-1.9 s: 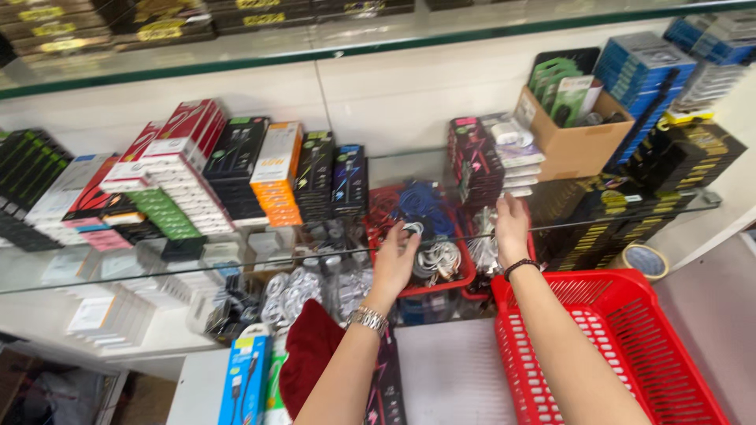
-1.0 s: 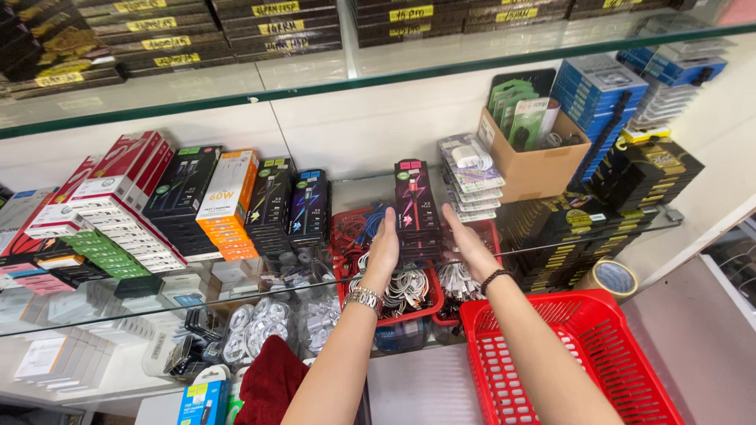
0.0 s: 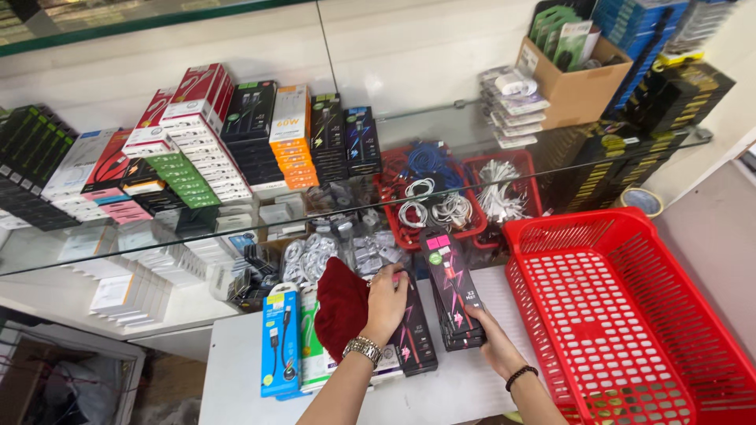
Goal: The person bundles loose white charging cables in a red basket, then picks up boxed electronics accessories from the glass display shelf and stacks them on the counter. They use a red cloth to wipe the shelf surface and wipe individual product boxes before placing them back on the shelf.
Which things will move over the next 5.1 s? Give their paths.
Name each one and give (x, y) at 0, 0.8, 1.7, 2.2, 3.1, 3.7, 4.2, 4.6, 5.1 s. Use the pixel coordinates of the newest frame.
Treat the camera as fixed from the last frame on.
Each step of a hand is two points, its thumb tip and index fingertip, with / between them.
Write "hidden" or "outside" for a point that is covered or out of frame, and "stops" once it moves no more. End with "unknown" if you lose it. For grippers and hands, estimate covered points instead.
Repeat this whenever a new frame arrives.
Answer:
stack of black and pink cable boxes: (452, 289) (438, 314) stops
stack of purple charger packs: (514, 104) (514, 104) (498, 107) (482, 118) (480, 201) (497, 294) (487, 315) (501, 320) (476, 309)
left hand: (404, 275)/(400, 268) (419, 276)/(415, 276) (438, 235)/(432, 229) (431, 185)/(423, 179) (415, 206)/(430, 206) (456, 274)/(455, 268) (455, 296)/(450, 291) (469, 304)/(464, 298) (420, 262)/(424, 257)
right hand: (470, 307)/(461, 300) (462, 277)/(465, 275) (503, 133)/(507, 151) (480, 154)/(486, 155) (467, 251)/(460, 237) (499, 325)/(493, 310) (499, 336)/(488, 332) (495, 343)/(499, 360) (463, 292)/(476, 286)

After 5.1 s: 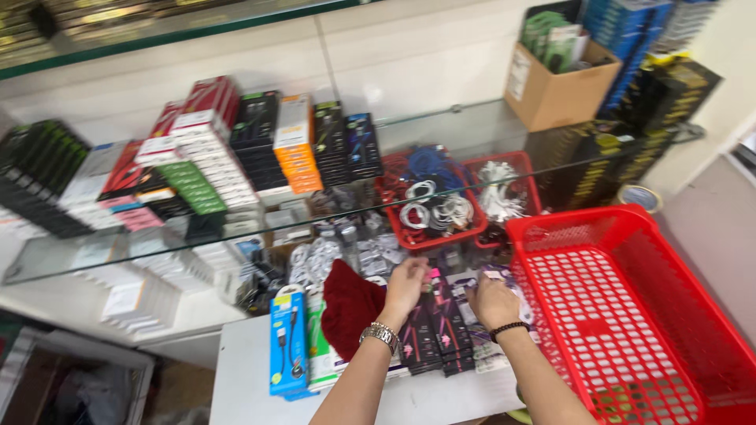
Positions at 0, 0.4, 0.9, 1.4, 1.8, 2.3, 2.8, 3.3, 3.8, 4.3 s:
dark red cloth: (350, 307) (343, 306) (425, 189) (456, 144) (451, 149) stops
stack of black and blue cable boxes: (363, 145) (363, 145) (363, 145) (345, 153) (348, 146) (334, 206) (215, 314) (246, 350) stops
left hand: (422, 267)/(426, 262) (333, 263)/(339, 258) (356, 220)/(355, 215) (335, 189)/(349, 198) (353, 190)/(358, 194) (351, 236)/(341, 228) (261, 322)/(250, 317) (279, 337)/(263, 339) (339, 200)/(347, 197) (324, 181)/(339, 171)
right hand: (465, 296)/(479, 290) (355, 313)/(371, 275) (446, 183)/(456, 172) (415, 178)/(428, 151) (381, 176)/(373, 182) (365, 227)/(373, 212) (348, 245)/(350, 237) (367, 247)/(361, 247) (393, 174)/(384, 183) (358, 159)/(354, 174)

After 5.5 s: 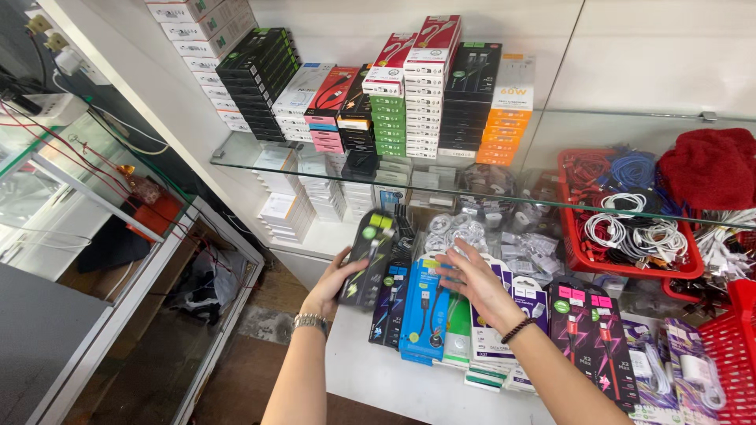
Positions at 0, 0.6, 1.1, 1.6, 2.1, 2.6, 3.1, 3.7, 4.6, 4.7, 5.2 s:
dark red cloth: (711, 169) (711, 169) (711, 169) (609, 205) (643, 186) outside outside outside (687, 160) (588, 166) (715, 188)
stack of black and green cable boxes: (367, 257) (385, 293) stops
left hand: (366, 262)/(355, 248) (372, 264)/(350, 256) (516, 215)/(514, 200) (532, 191)/(516, 172) (524, 222)/(501, 196) (522, 221)/(500, 194) (579, 240)/(561, 204) (604, 256)/(588, 219) (532, 211)/(508, 177) (527, 206)/(502, 173) (517, 215)/(498, 181)
right hand: (453, 253)/(453, 241) (485, 263)/(476, 256) (622, 230)/(681, 189) (532, 231)/(541, 197) (574, 202)/(581, 186) (640, 287)/(643, 256) outside outside (587, 173)/(626, 155) (518, 187)/(532, 166) (603, 219)/(620, 196)

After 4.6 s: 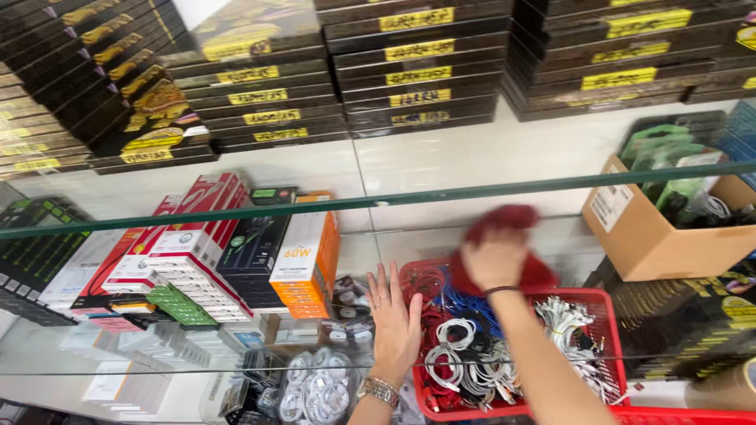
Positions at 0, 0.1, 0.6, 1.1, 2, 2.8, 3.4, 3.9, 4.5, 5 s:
dark red cloth: (501, 250) (433, 261) (517, 282) (531, 245) (586, 273) (546, 324) (644, 400) outside (520, 411) (495, 370)
purple pack with white charger: hidden hidden hidden hidden hidden hidden outside outside (490, 395) (471, 358)
left hand: (416, 295)/(389, 264) (407, 294)/(379, 264) (399, 306)/(376, 273) (410, 309)/(385, 275) (388, 295)/(384, 294) (386, 334)/(381, 315) (522, 409)/(515, 390) (529, 412)/(516, 402) (481, 384)/(488, 357) (468, 377)/(476, 368)
right hand: (465, 240)/(491, 220) (410, 263)/(418, 241) (484, 285)/(494, 259) (492, 236)/(516, 219) (545, 273)/(560, 241) (530, 314)/(531, 293) (685, 374)/(659, 352) (669, 413)/(639, 395) (494, 367)/(510, 338) (482, 328)/(489, 315)

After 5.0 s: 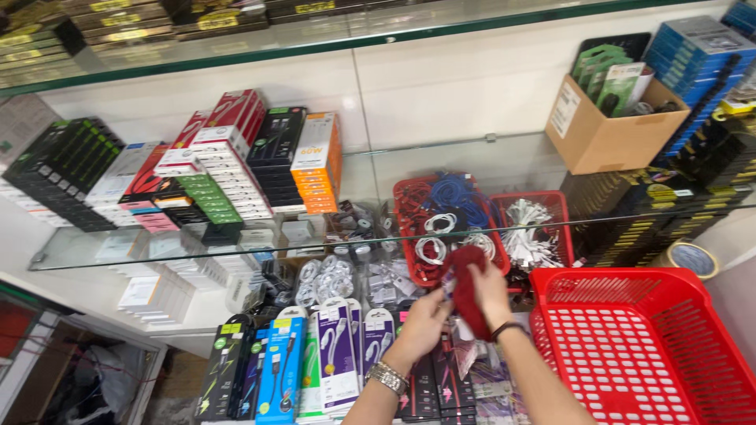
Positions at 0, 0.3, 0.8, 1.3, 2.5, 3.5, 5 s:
dark red cloth: (470, 289) (455, 283) (451, 337) (472, 291) (584, 239) (581, 264) (510, 313)
purple pack with white charger: (450, 283) (429, 290) (409, 263) (421, 250) (513, 187) (562, 164) (562, 164)
purple pack with white charger: hidden hidden hidden hidden hidden (467, 367) (462, 294)
left hand: (448, 301)/(455, 294) (417, 258)/(415, 254) (388, 239)/(399, 240) (400, 250)/(411, 244) (499, 204)/(486, 186) (483, 287)/(478, 288) (443, 275)/(467, 274)
right hand: (462, 264)/(468, 255) (462, 264)/(453, 264) (465, 297)/(458, 296) (465, 311)/(469, 272) (556, 250)/(576, 228) (598, 252)/(592, 241) (486, 297)/(498, 282)

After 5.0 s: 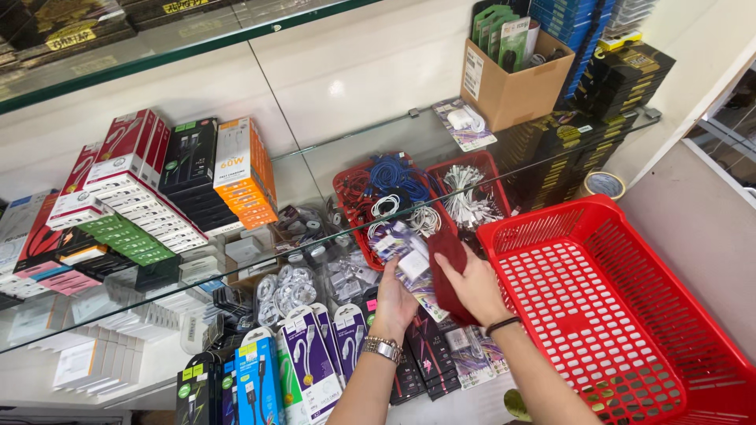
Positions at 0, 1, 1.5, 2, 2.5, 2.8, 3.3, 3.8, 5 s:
dark red cloth: (450, 272) (436, 260) (416, 276) (446, 312) (446, 312) (446, 312) (452, 346) (479, 266) (418, 258)
purple pack with white charger: (412, 267) (421, 293) (384, 253) (400, 243) (443, 132) (442, 130) (457, 124) stops
purple pack with white charger: hidden hidden hidden hidden hidden hidden hidden (451, 371) (394, 248)
left hand: (393, 254)/(414, 247) (410, 261)/(417, 257) (380, 244)/(371, 242) (371, 220)/(361, 213) (437, 223)/(420, 201) (442, 237)/(422, 208) (416, 254)/(417, 253) (456, 315)/(447, 308) (398, 254)/(414, 249)
right hand: (433, 263)/(441, 246) (431, 230)/(435, 228) (406, 270)/(400, 263) (445, 269)/(454, 245) (438, 170)/(452, 131) (432, 168)/(455, 133) (444, 362)/(429, 315) (481, 273)/(484, 243) (411, 242)/(431, 222)

